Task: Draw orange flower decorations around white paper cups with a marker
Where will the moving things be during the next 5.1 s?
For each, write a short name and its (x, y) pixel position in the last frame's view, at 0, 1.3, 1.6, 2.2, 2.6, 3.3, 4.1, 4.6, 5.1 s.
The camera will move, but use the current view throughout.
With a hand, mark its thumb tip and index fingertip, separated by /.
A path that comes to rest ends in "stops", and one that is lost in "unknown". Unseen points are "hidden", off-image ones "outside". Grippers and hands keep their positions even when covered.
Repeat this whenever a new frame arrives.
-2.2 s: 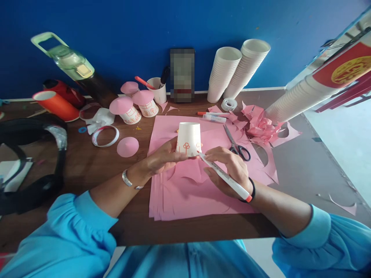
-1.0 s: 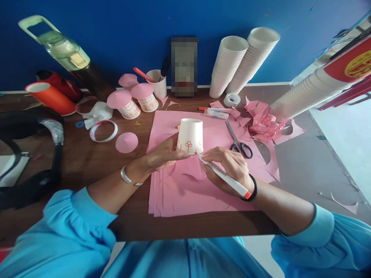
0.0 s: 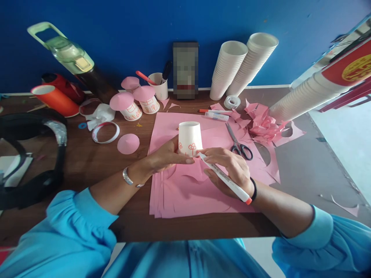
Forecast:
left hand: (195, 163)/(198, 147) (195, 160)/(199, 143) (195, 160)/(201, 142) (191, 155)/(200, 139) (191, 156)/(197, 140) (194, 157)/(202, 144) (195, 167)/(201, 142) (190, 152)/(198, 142) (192, 159)/(200, 145)

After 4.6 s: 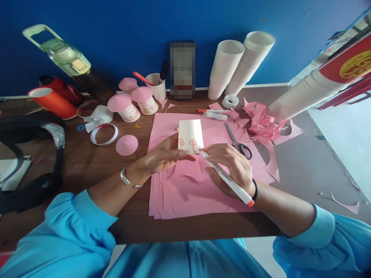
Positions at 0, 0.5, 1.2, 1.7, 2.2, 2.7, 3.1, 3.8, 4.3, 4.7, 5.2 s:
white paper cup with flower drawings: (191, 136) (188, 139) (186, 134) (186, 135) (191, 142) (191, 142) (191, 145) stops
white marker with red-orange end: (227, 178) (225, 180) (227, 179) (226, 177) (222, 160) (216, 145) (218, 133) (212, 119) (216, 115) (219, 120) (213, 124)
light orange marker cap: (178, 129) (178, 129) (178, 129) (178, 129) (178, 129) (178, 129) (178, 129) (178, 129) (180, 129) (184, 123) (186, 126)
left hand: (188, 152)/(196, 142) (191, 159)/(198, 145) (185, 152)/(194, 141) (185, 152)/(197, 139) (199, 164)/(194, 131) (198, 160)/(189, 131) (192, 162)/(190, 137) (174, 134)/(172, 128) (180, 132)/(180, 131) (188, 126)/(184, 125) (188, 130)/(186, 127)
right hand: (205, 166)/(205, 161) (203, 170)/(202, 164) (205, 170)/(204, 161) (206, 167)/(204, 160) (207, 156)/(203, 147) (215, 146)/(203, 130) (220, 132)/(208, 125) (214, 115)/(207, 113) (201, 110)/(197, 111) (206, 115)/(204, 119) (200, 119)/(204, 124)

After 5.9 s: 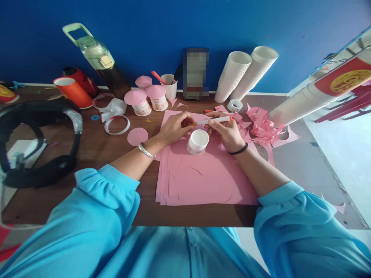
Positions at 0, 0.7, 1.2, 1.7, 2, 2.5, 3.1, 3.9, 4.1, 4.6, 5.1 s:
white marker with red-orange end: (214, 120) (209, 122) (204, 124) (210, 125) stops
white marker with light orange end: (221, 113) (221, 113) (218, 112) (218, 113) (217, 113) (204, 117) (234, 109) (214, 114) (216, 112) (230, 101) (235, 113)
red-orange marker cap: (209, 111) (209, 111) (209, 111) (208, 111) (208, 111) (191, 114) (182, 115) stops
left hand: (197, 126)/(193, 125) (194, 123)/(191, 125) (188, 125)/(190, 125) (190, 122)/(190, 124) (188, 122)/(190, 124) (196, 120)/(195, 104) (185, 116)/(188, 113) (178, 93)/(191, 77) (175, 97)/(187, 82) (179, 129)/(190, 110) (206, 145)/(206, 134)
right hand: (208, 120)/(206, 117) (204, 122)/(209, 128) (224, 111)/(220, 116) (223, 113)/(220, 115) (221, 111)/(221, 112) (208, 120)/(207, 120) (235, 110)/(227, 105) (214, 119)/(213, 122) (216, 117)/(213, 117) (225, 108)/(220, 107) (231, 120)/(234, 100)

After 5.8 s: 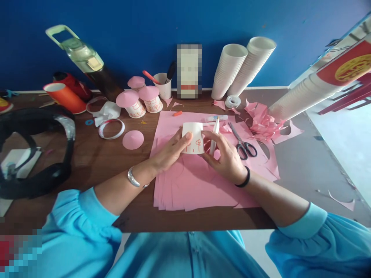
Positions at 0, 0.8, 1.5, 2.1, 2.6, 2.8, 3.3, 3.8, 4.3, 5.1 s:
white marker with light orange end: (214, 137) (237, 169) (232, 173) (230, 173) stops
left hand: (192, 132)/(200, 127) (201, 161)/(198, 119) (201, 164)/(201, 119) stops
right hand: (199, 151)/(200, 132) (230, 177)/(207, 149) (213, 162)/(210, 163) (212, 162)/(209, 164) stops

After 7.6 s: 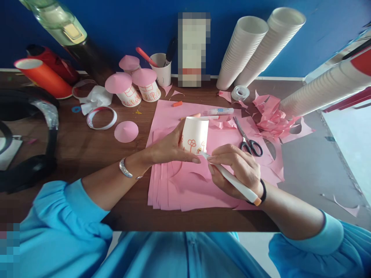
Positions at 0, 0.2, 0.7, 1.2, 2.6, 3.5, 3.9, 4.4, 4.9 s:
white marker with light orange end: (231, 178) (231, 178) (231, 178) (230, 179) (231, 181) (230, 180) (232, 180) (238, 169) (231, 174)
left hand: (204, 164)/(205, 110) (204, 163)/(205, 111) (204, 164)/(204, 112) (204, 164)/(205, 111) (202, 164)/(205, 112) (203, 165)/(206, 112) (202, 164)/(204, 111) (197, 158)/(201, 112) (200, 160)/(203, 120)
right hand: (211, 160)/(209, 164) (211, 160)/(209, 162) (211, 161)/(208, 163) (210, 162)/(206, 164) (211, 161)/(209, 165) (210, 162)/(206, 164) (212, 161)/(209, 165) (216, 160)/(217, 148) (211, 163)/(208, 154)

